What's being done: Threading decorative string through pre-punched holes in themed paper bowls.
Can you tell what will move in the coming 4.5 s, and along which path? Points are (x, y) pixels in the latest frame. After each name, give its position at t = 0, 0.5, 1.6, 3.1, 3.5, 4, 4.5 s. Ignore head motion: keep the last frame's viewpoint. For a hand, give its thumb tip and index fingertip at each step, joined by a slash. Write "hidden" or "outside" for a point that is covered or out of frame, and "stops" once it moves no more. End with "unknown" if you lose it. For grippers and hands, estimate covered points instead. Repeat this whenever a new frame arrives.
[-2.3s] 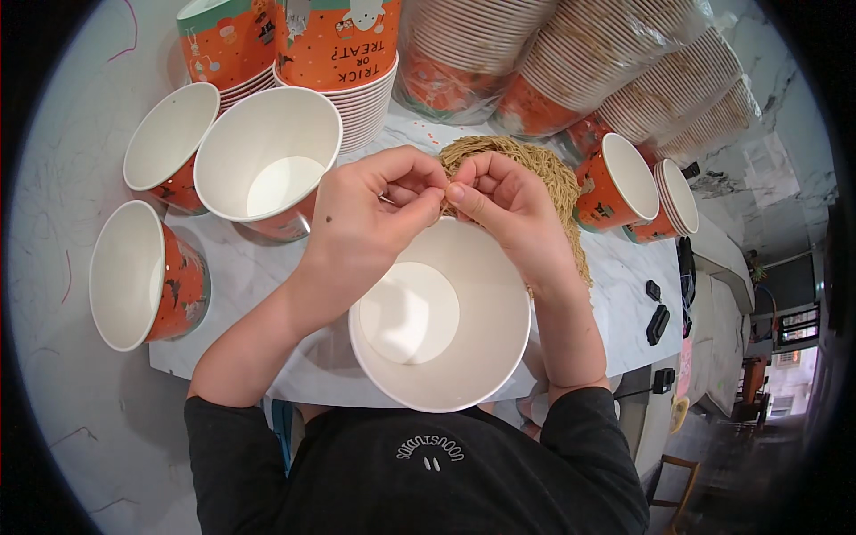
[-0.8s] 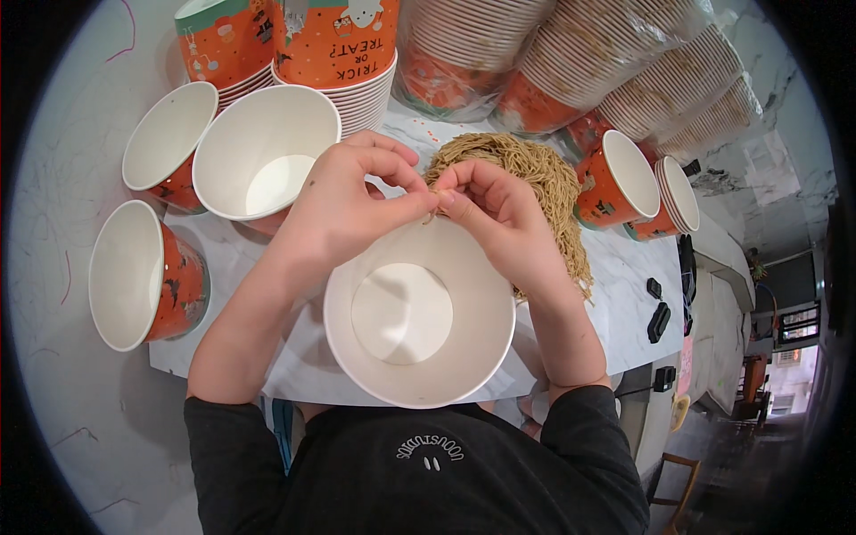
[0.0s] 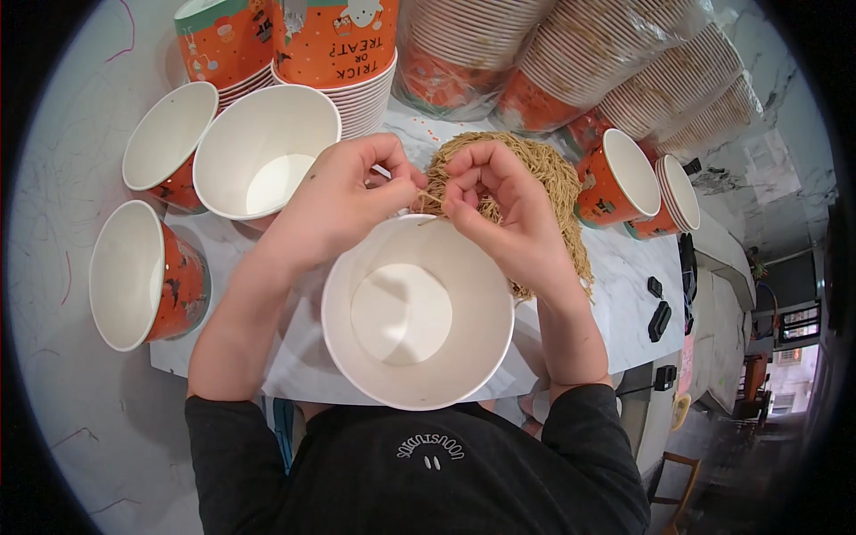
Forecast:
orange Halloween paper bowl: (417, 312) (423, 312) (434, 259) (427, 256) (416, 232) (418, 291) (423, 283)
piece of tan string: (431, 198) (428, 196) (403, 170) (446, 265) (425, 162) (458, 247) (458, 240)
left hand: (409, 188)/(407, 189) (425, 194)/(417, 168) (374, 178)/(352, 130) (411, 288)/(417, 259) (392, 318)/(430, 289) (422, 271)/(451, 224) (434, 250)/(468, 196)
right hand: (448, 207)/(449, 174) (441, 211)/(440, 190) (463, 192)/(470, 156) (475, 267)/(471, 252) (743, 276)/(752, 262) (470, 261)/(477, 246) (471, 250)/(480, 232)

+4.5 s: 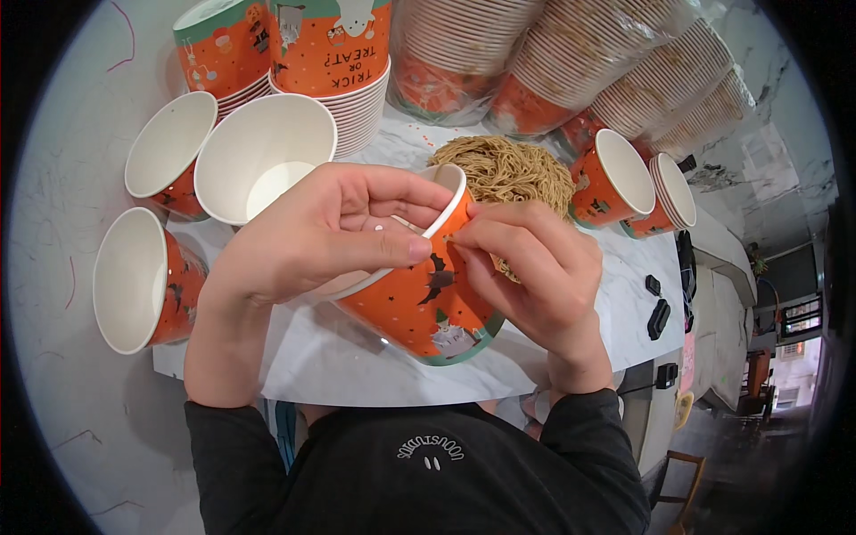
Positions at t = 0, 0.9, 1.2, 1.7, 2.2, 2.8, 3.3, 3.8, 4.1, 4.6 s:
orange Halloween paper bowl: (417, 284) (427, 265) (442, 306) (444, 325) (445, 306) (429, 306) stops
piece of tan string: (451, 241) (465, 228) (477, 233) (389, 357) (412, 285) (374, 325) (379, 305) (373, 317) (372, 313) (373, 306)
left hand: (427, 250)/(460, 198) (440, 240)/(455, 209) (458, 241)/(463, 209) (438, 232)/(448, 203) (419, 166)/(422, 185) (409, 205)/(406, 199) (413, 213)/(409, 202) (374, 212)/(370, 191) (399, 215)/(389, 201) (398, 220)/(401, 213)
right hand: (464, 250)/(472, 233) (502, 236)/(492, 216) (482, 269)/(491, 215) (485, 253)/(476, 233) (467, 226)/(460, 211) (456, 202)/(454, 191) (440, 211)/(439, 197) (443, 199)/(446, 184) (440, 205)/(440, 192) (437, 227)/(434, 217)

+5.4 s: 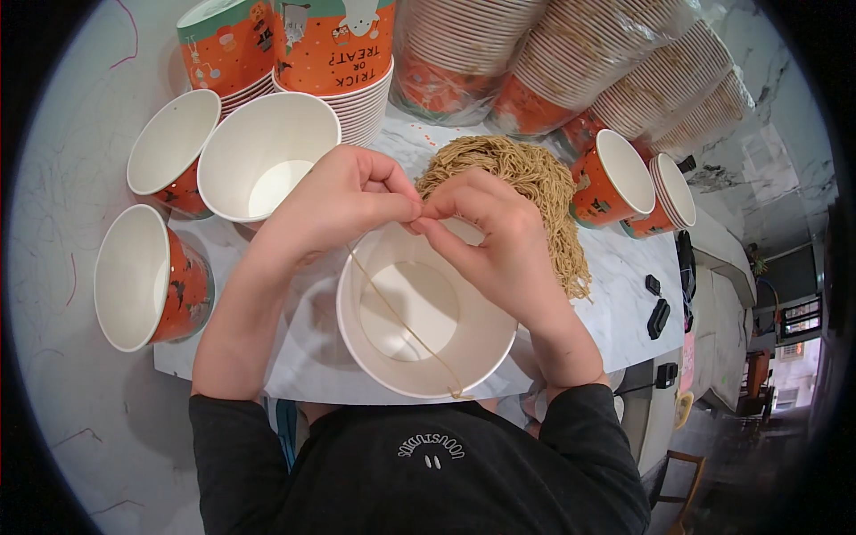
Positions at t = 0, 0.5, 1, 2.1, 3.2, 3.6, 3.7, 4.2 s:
left hand: (412, 209)/(413, 213) (412, 208)/(409, 205) (409, 222)/(403, 209) (424, 194)/(425, 186) (412, 190)/(410, 180) (423, 201)/(414, 199) (420, 198)/(412, 198) (403, 189)/(398, 191)
right hand: (425, 229)/(436, 218) (433, 227)/(440, 216) (436, 228)/(438, 220) (446, 193)/(449, 190) (441, 190)/(440, 189) (440, 197)/(437, 196) (437, 200)/(436, 197) (439, 224)/(447, 216)

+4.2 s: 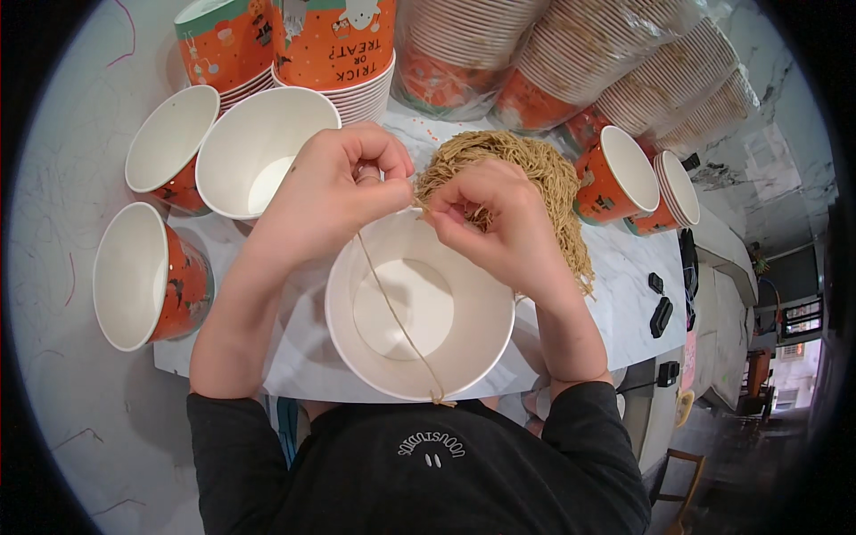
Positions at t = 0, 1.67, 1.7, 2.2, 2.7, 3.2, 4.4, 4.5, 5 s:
orange Halloween paper bowl: (420, 304) (495, 110) (505, 114) (587, 78) (339, 184) (296, 175) stops
orange Halloween paper bowl: (267, 156) (267, 156) (267, 156) (282, 194) (156, 193) (432, 261) (428, 250) stops
piece of tan string: hidden hidden hidden hidden hidden hidden (481, 222) (478, 232) (462, 236)
left hand: (404, 185)/(398, 187) (355, 163)/(335, 34) (365, 167)/(347, 35) (339, 264)/(337, 208) unknown
right hand: (440, 221)/(448, 213) (571, 172)/(567, 81) (561, 178)/(567, 82) (545, 148)/(655, 94) (375, 240)/(403, 147) (483, 187)/(483, 176) (516, 213)/(516, 199) (503, 216)/(505, 200) (489, 222)/(489, 223)

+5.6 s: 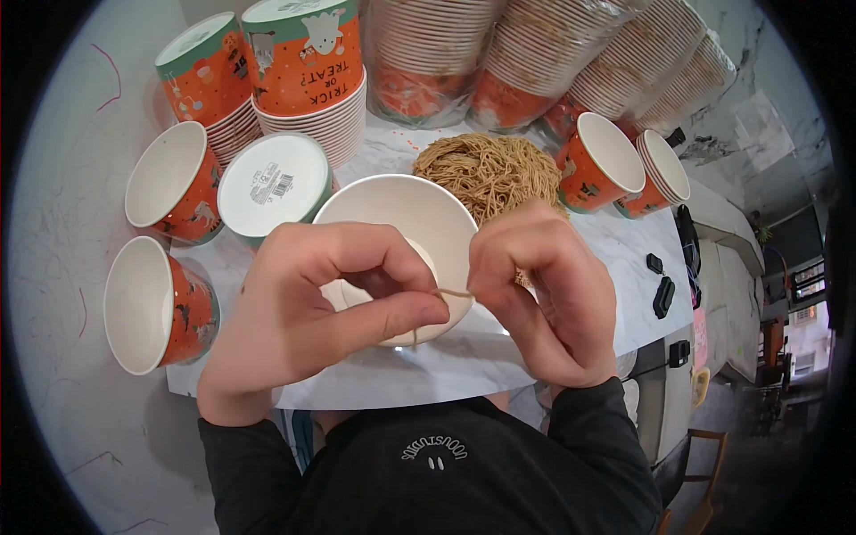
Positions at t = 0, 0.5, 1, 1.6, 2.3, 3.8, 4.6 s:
orange Halloween paper bowl: (396, 257) (396, 257) (396, 257) (407, 268) (432, 220) (432, 189) (428, 192)
piece of tan string: (452, 293) (454, 266) (448, 275) (470, 223) (466, 163) (441, 224) (457, 197)
left hand: (420, 312)/(416, 301) (424, 276)/(425, 275) (427, 277)/(428, 282) (360, 241)/(384, 188) (372, 276)/(402, 159) (407, 306)/(402, 170) (407, 284)/(407, 208)
right hand: (469, 295)/(477, 279) (491, 265)/(493, 252) (472, 289)/(462, 268) (488, 226)/(494, 213) (483, 175)/(492, 160) (448, 223)/(472, 218) (462, 207)/(485, 191)

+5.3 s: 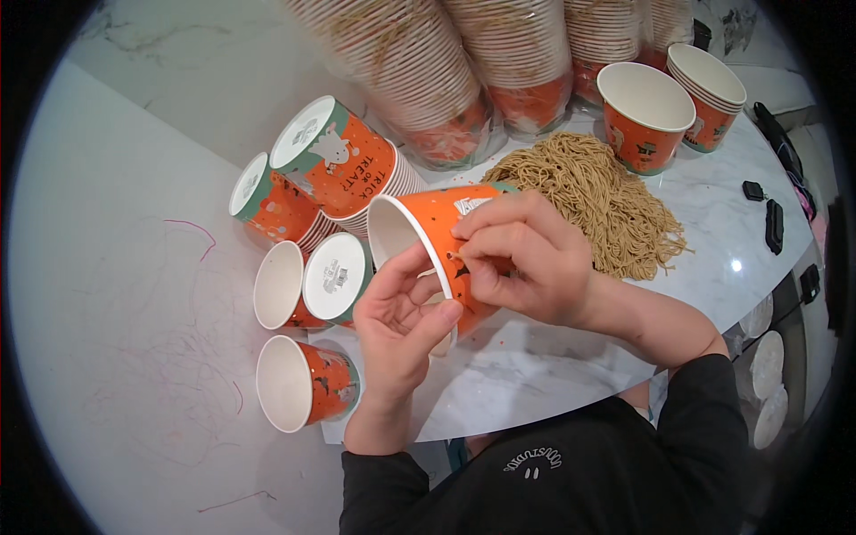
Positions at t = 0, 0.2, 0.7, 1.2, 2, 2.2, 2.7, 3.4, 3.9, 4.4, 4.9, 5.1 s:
orange Halloween paper bowl: (441, 257) (435, 251) (434, 259) (444, 272) (452, 304) (473, 337) (467, 369) (545, 350) (535, 338) (543, 347) (524, 348) (521, 342)
piece of tan string: (456, 254) (452, 254) (452, 255) (442, 259) (428, 265) (419, 302) (426, 283) (460, 272) (452, 254) (474, 278) (453, 273) (447, 285)
left hand: (451, 309)/(423, 238) (450, 309)/(424, 237) (442, 297)/(425, 236) (415, 273)/(418, 255) (384, 280)/(385, 281) (403, 298)/(402, 297) (428, 301)/(405, 280) (447, 264)/(475, 241) (438, 256)/(438, 244) (454, 272)/(451, 261) (430, 265)/(439, 260) (430, 291)/(420, 290)
right hand: (476, 258)/(470, 250) (478, 254)/(469, 245) (479, 260)/(467, 251) (460, 277)/(456, 262) (463, 250)/(460, 241) (451, 306)/(447, 286) (445, 297)/(448, 302) (482, 274)/(476, 265) (490, 251)/(487, 247) (492, 262)/(491, 255) (502, 287)/(489, 269) (489, 279)/(471, 264)

